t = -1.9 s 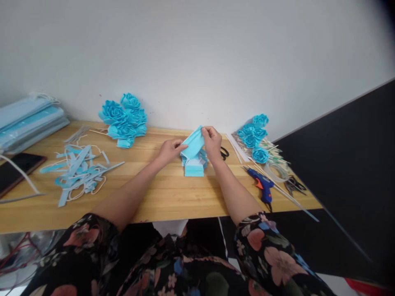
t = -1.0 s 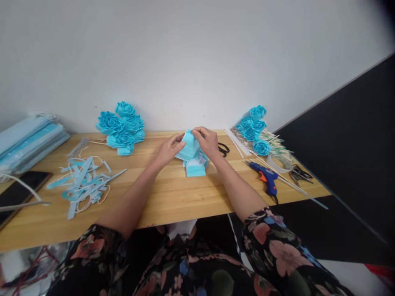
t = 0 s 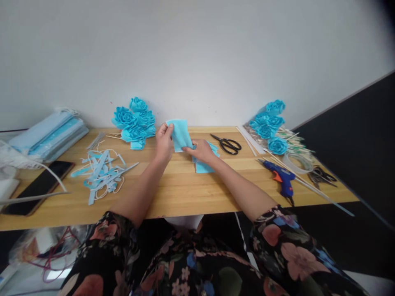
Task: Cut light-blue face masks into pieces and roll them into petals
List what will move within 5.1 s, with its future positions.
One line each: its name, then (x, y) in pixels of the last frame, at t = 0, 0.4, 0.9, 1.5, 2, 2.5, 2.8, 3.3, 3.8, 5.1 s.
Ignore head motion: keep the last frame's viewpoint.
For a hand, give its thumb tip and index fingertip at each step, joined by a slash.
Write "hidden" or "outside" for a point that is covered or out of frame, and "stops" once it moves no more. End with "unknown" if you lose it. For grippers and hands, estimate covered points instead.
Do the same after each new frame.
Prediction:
light-blue face mask sheet with white back: (181, 136) (177, 138) (187, 142) (188, 143) (190, 146) (192, 148) (192, 148) (179, 136) (177, 136) (198, 136)
left hand: (173, 123)/(173, 131) (170, 124)/(169, 133) (179, 130)/(177, 137) (180, 129)/(177, 138) (184, 131)/(182, 138) (196, 139)/(191, 136) (195, 137)/(191, 139) (175, 125)/(175, 130) (173, 126)/(173, 132) (194, 141)/(191, 143)
right hand: (182, 147)/(190, 152) (176, 153)/(186, 157) (186, 137)/(192, 147) (202, 126)/(198, 140) (206, 122)/(200, 131) (198, 130)/(197, 134) (197, 130)/(196, 132) (182, 148)/(187, 152) (187, 138)/(188, 148) (210, 122)/(208, 128)

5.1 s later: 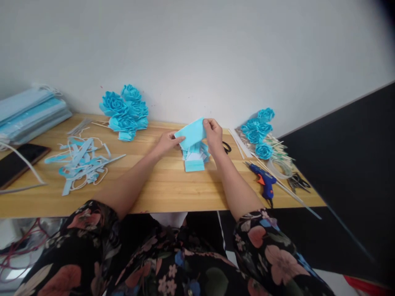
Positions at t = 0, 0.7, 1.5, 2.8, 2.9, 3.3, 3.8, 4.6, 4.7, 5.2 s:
left hand: (186, 137)/(183, 139) (176, 127)/(172, 129) (176, 126)/(174, 132) (176, 127)/(173, 132) (176, 127)/(173, 132) (182, 131)/(179, 133) (183, 133)/(183, 135) (178, 128)/(176, 133) stops

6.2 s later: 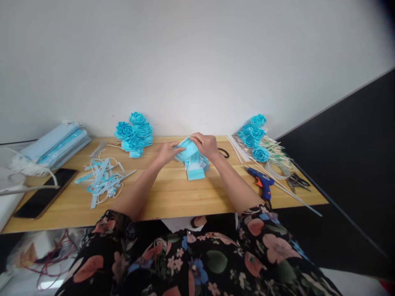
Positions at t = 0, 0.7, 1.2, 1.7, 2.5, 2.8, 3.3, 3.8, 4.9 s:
light-blue face mask sheet with white back: (187, 149) (180, 144) (179, 149) (181, 148) (186, 148) (183, 148) stops
left hand: (186, 149)/(183, 150) (182, 139)/(182, 140) (180, 144)/(179, 145) (177, 142)/(176, 148) (177, 142)/(175, 150) (166, 140)/(166, 148) (167, 140)/(166, 148) (167, 138)/(165, 148) (159, 134)/(175, 138)
right hand: (190, 138)/(190, 139) (193, 131)/(188, 127) (186, 148)/(187, 153) (190, 145)/(189, 145) (195, 142)/(199, 151) (197, 140)/(202, 150) (199, 139)/(204, 150) (199, 139)/(203, 149) (194, 147)/(193, 145)

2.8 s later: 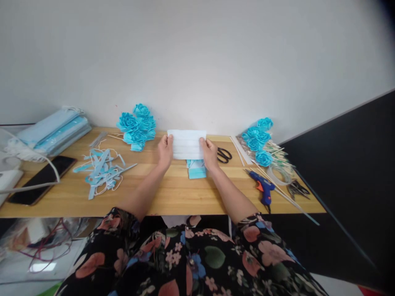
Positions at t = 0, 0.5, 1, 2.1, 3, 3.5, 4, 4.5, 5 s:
left hand: (170, 135)/(169, 144) (172, 135)/(170, 143) (172, 134)/(169, 143) (164, 128)/(179, 134) (176, 136)/(172, 146) (177, 136)/(174, 146) (172, 135)/(174, 142) (182, 139)/(182, 143) (178, 136)/(173, 146)
right hand: (202, 139)/(206, 148) (205, 138)/(208, 149) (205, 137)/(208, 148) (198, 145)/(197, 143) (203, 138)/(204, 149) (206, 137)/(205, 145) unknown

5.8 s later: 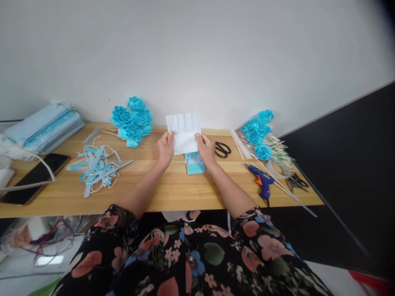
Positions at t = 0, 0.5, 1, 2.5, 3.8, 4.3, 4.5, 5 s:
light-blue face mask sheet with white back: (184, 133) (184, 139) (188, 140) (189, 146) (188, 139) (190, 142) (189, 142) (186, 141)
left hand: (173, 131)/(169, 142) (172, 130)/(171, 140) (179, 134)/(178, 141) (177, 132)/(175, 142) (182, 136)/(180, 137) (177, 136)/(178, 136) (174, 135)/(178, 135) (177, 135)/(175, 130)
right hand: (198, 134)/(203, 145) (197, 134)/(201, 144) (201, 132)/(204, 142) (204, 131)/(208, 142) (200, 132)/(203, 142) (201, 136)/(200, 135) (202, 136)/(199, 137) (196, 137)/(196, 128)

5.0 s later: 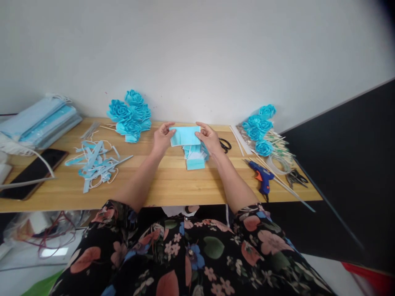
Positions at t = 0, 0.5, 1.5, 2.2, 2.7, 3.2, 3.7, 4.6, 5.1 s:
light-blue face mask sheet with white back: (185, 136) (185, 136) (188, 138) (192, 140) (194, 138) (196, 139) (188, 147) (176, 136) (184, 144)
left hand: (176, 130)/(174, 124) (179, 130)/(176, 122) (187, 134)/(186, 130) (187, 137)/(186, 139) (187, 137)/(184, 138) (188, 139)/(184, 141) (188, 136)/(186, 138) (168, 124)/(168, 132) (182, 133)/(182, 136)
right hand: (196, 133)/(196, 123) (194, 133)/(195, 124) (192, 133)/(191, 131) (198, 129)/(197, 133) (205, 126)/(203, 131) (206, 125)/(204, 128) (189, 136)/(189, 135) (173, 150)/(176, 148) (189, 134)/(187, 132)

